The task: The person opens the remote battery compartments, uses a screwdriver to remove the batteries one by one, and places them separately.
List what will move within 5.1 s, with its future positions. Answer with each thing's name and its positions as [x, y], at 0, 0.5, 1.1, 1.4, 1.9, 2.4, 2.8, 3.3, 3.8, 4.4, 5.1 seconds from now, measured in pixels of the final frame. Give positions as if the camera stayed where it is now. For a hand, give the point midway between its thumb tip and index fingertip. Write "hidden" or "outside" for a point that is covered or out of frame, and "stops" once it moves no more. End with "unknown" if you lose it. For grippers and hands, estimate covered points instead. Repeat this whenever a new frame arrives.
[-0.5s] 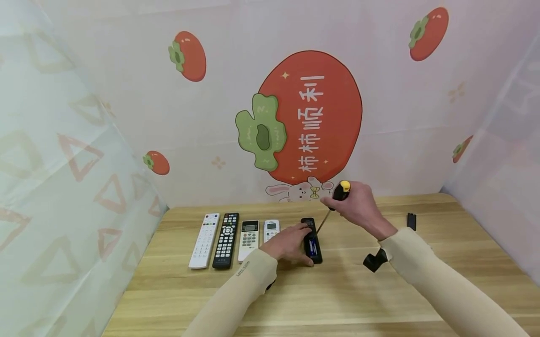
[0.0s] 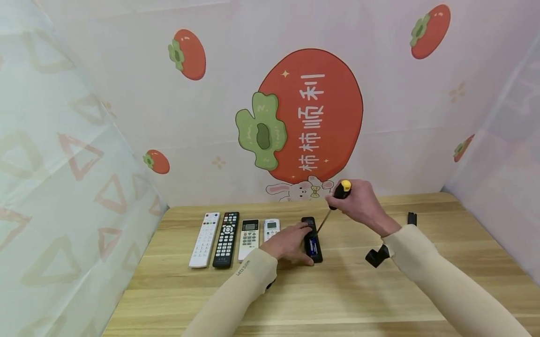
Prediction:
black and yellow screwdriver: [332, 208] [329, 207] [326, 199] [323, 194] [320, 194] [318, 192] stops
right hand: [328, 200] [323, 198] [320, 190] [317, 184] [313, 180] [310, 179] stops

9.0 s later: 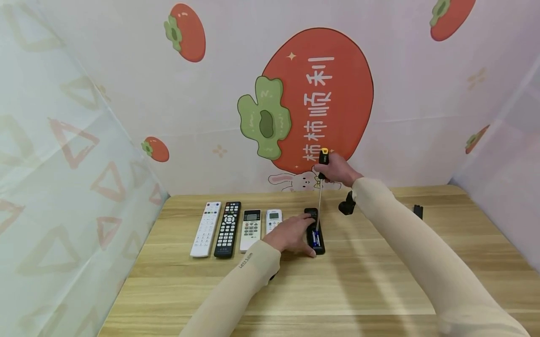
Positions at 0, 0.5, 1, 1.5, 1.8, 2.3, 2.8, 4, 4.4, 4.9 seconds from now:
black and yellow screwdriver: [321, 184] [319, 183] [318, 183] [317, 182] [316, 181] [316, 179] [317, 179] [342, 191] [356, 199] [363, 206]
right hand: [313, 169] [310, 169] [309, 168] [308, 166] [307, 165] [308, 165] [308, 164] [336, 178] [349, 186] [356, 192]

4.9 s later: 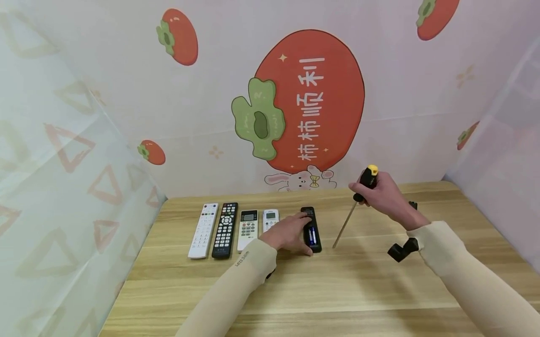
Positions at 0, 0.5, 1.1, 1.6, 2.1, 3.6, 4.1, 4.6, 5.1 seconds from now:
black and yellow screwdriver: [356, 203] [349, 200] [334, 201] [339, 195] [356, 197] [381, 203] [384, 204] [382, 205] [379, 205]
blue and silver battery: [314, 237] [314, 237] [314, 237] [314, 237] hidden [337, 225] [337, 231] [335, 248] [333, 264]
right hand: [350, 190] [344, 188] [329, 191] [334, 185] [354, 187] [379, 192] [382, 194] [380, 194] [375, 194]

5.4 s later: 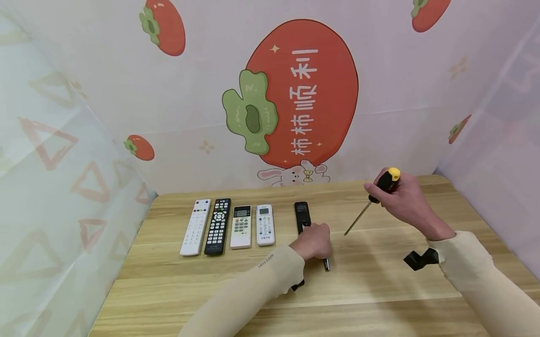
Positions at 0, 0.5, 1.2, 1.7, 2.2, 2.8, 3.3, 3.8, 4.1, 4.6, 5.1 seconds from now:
black and yellow screwdriver: [371, 200] [367, 201] [342, 200] [332, 200] [327, 203] [322, 207] [314, 220] [311, 220] [312, 212] [306, 210] [313, 211]
left hand: [319, 249] [313, 237] [301, 232] stops
right hand: [367, 190] [363, 190] [339, 189] [328, 189] [321, 191] [316, 197] [307, 215] [305, 216] [304, 206] [296, 204] [305, 206]

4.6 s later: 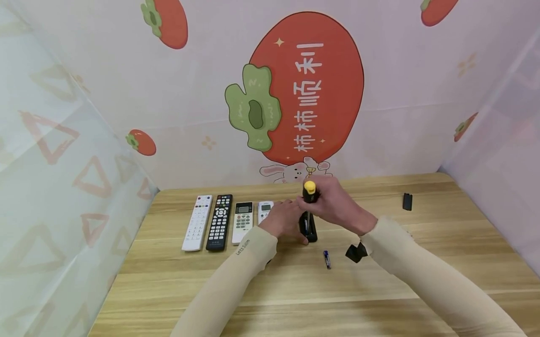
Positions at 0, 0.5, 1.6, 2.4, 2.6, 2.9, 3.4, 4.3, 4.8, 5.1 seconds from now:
black and yellow screwdriver: [309, 208] [316, 209] [314, 213] [326, 214] [333, 211] [336, 212] [338, 209] [345, 203] stops
blue and silver battery: [306, 227] [306, 227] [306, 227] [515, 308] hidden hidden hidden hidden hidden hidden
right hand: [299, 202] [308, 203] [308, 209] [320, 213] [328, 208] [329, 209] [331, 206] [337, 200] stops

